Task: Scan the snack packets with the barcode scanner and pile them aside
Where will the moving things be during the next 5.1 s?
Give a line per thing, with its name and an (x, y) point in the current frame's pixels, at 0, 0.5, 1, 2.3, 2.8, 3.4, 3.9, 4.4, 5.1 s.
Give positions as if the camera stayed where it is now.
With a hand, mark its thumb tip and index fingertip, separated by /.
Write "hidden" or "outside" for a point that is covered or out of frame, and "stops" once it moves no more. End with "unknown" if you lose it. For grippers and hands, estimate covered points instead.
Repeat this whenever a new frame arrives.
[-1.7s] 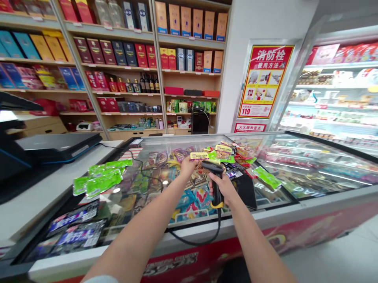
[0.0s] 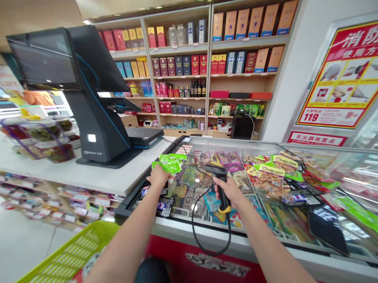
black and yellow barcode scanner: (221, 185) (220, 184) (219, 186) (270, 187) (292, 191) (267, 190) (227, 189) (220, 189) (226, 182)
green snack packet: (169, 167) (185, 164) (202, 161) (234, 163) (258, 162) (255, 166) stops
black and purple snack packet: (148, 192) (148, 192) (148, 192) (148, 192) (148, 192) (148, 192) (159, 189) (159, 178) (197, 163)
right hand: (211, 178)/(216, 186) (211, 178)/(213, 181) (209, 182)/(214, 188) (259, 177)/(263, 184) (282, 179)/(285, 191) (258, 181)/(259, 187) (217, 181)/(220, 186) (210, 181)/(214, 187) (215, 176)/(221, 183)

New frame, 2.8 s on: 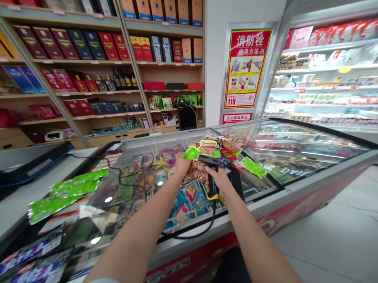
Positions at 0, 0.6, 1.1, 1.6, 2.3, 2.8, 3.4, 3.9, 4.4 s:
black and yellow barcode scanner: (211, 174) (192, 182) (153, 200) (145, 204) (152, 192) (152, 193) (153, 192) (180, 179) (220, 161)
black and purple snack packet: (31, 251) (31, 251) (48, 248) (37, 235) (116, 181) (114, 184) (114, 184) (144, 170) (191, 147)
left hand: (192, 159)/(187, 155) (163, 166)/(159, 161) (53, 239)/(49, 229) (34, 239)/(29, 241) (114, 181)/(113, 180) (107, 182)/(110, 183) (108, 182)/(111, 183) (142, 165)/(143, 167) (186, 146)/(186, 148)
right hand: (203, 166)/(207, 175) (182, 177)/(187, 181) (138, 196)/(145, 199) (130, 200)/(139, 203) (137, 191)/(148, 195) (139, 193)/(148, 200) (139, 190)/(147, 195) (169, 175)/(175, 180) (212, 154)/(216, 159)

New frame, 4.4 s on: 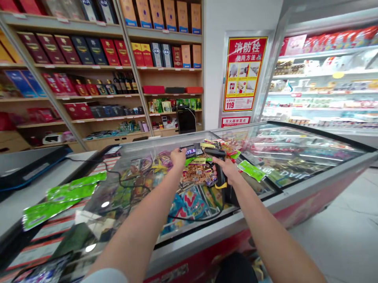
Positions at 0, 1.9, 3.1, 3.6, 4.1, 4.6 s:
black and yellow barcode scanner: (219, 164) (137, 213) (140, 194) (141, 192) (150, 185) (200, 170)
black and purple snack packet: (190, 151) (190, 159) stops
black and purple snack packet: (41, 272) hidden (94, 186) (96, 186) (114, 178) (182, 162)
right hand: (210, 158)/(214, 163) (122, 210)/(130, 217) (125, 195)/(133, 198) (127, 192)/(135, 197) (137, 183)/(145, 189) (191, 165)/(195, 171)

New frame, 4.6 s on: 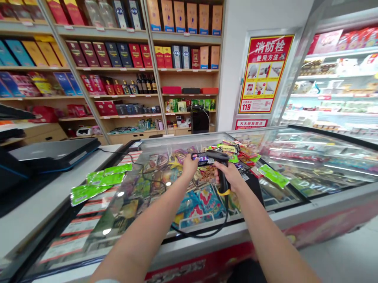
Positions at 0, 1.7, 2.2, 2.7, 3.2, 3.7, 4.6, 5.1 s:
black and yellow barcode scanner: (221, 169) (172, 186) (176, 188) (176, 190) (171, 192) (167, 195) (176, 189) (215, 167)
black and purple snack packet: (202, 160) (210, 166) stops
green snack packet: (118, 169) (124, 174) (136, 185) (137, 182) (146, 170) (147, 170) (154, 169) (188, 155)
green snack packet: (110, 179) (116, 185) (127, 203) (119, 199) stops
green snack packet: (87, 192) (78, 200) (105, 219) (94, 221) stops
left hand: (196, 159)/(196, 157) (121, 177)/(116, 175) (133, 175)/(125, 179) (129, 180)/(123, 182) (138, 175)/(137, 172) (141, 175)/(141, 171) (148, 173)/(147, 170) (187, 159)/(184, 153)
right hand: (212, 163)/(216, 169) (160, 181)/(166, 189) (163, 184)/(171, 191) (163, 187)/(169, 195) (157, 189)/(165, 193) (152, 195)/(163, 198) (163, 187)/(171, 193) (206, 161)/(210, 169)

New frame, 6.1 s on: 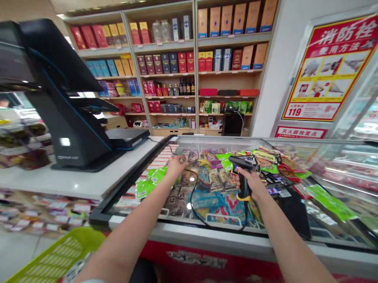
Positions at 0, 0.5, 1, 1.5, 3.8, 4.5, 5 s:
black and yellow barcode scanner: (243, 175) (212, 176) (202, 176) (201, 179) (268, 167) (213, 172) (200, 180)
green snack packet: (159, 176) (167, 182) (175, 158) (180, 159) (239, 154) (243, 157) (243, 157)
green snack packet: (154, 173) (154, 173) (154, 173) (154, 173) (154, 173) (162, 173) (163, 172)
left hand: (188, 164)/(182, 161) (166, 173)/(155, 173) (167, 161)/(167, 162) (174, 161)/(175, 161) (235, 157)/(231, 152) (165, 171)/(155, 171) (160, 169)/(158, 170)
right hand: (235, 168)/(238, 173) (202, 171)/(206, 174) (191, 175)/(197, 176) (190, 179)/(196, 181) (264, 158)/(262, 162) (205, 165)/(206, 169) (191, 174)/(194, 177)

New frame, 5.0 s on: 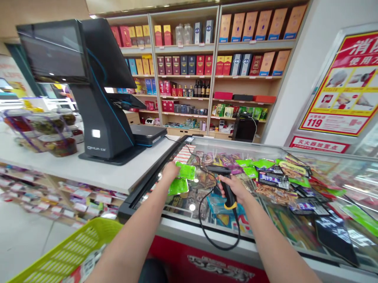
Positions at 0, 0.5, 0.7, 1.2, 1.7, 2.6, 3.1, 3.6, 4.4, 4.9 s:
black and yellow barcode scanner: (226, 183) (224, 183) (223, 183) (222, 184) (224, 184) (292, 181) (290, 182) (249, 182) (228, 187) (225, 191)
green snack packet: (185, 171) (203, 160) (202, 161) (201, 162) (202, 162) (266, 158) (266, 161) (263, 164) stops
green snack packet: (177, 186) (177, 186) (177, 186) (177, 186) (177, 186) (177, 186) (177, 186) (179, 185) (190, 169) (204, 165)
left hand: (180, 168)/(177, 168) (195, 156)/(197, 161) (194, 157)/(194, 163) (195, 157)/(193, 163) (196, 160)/(195, 162) (261, 158)/(257, 155) (252, 164)/(250, 158) (187, 168)/(181, 164) (187, 164)/(184, 164) (196, 159)/(197, 162)
right hand: (216, 176)/(218, 179) (214, 179)/(218, 184) (213, 181)/(217, 185) (212, 182)/(218, 188) (214, 179)/(219, 184) (285, 173)/(283, 178) (282, 174)/(281, 180) (240, 173)/(242, 179) (219, 180)/(220, 184) (214, 186)/(219, 191)

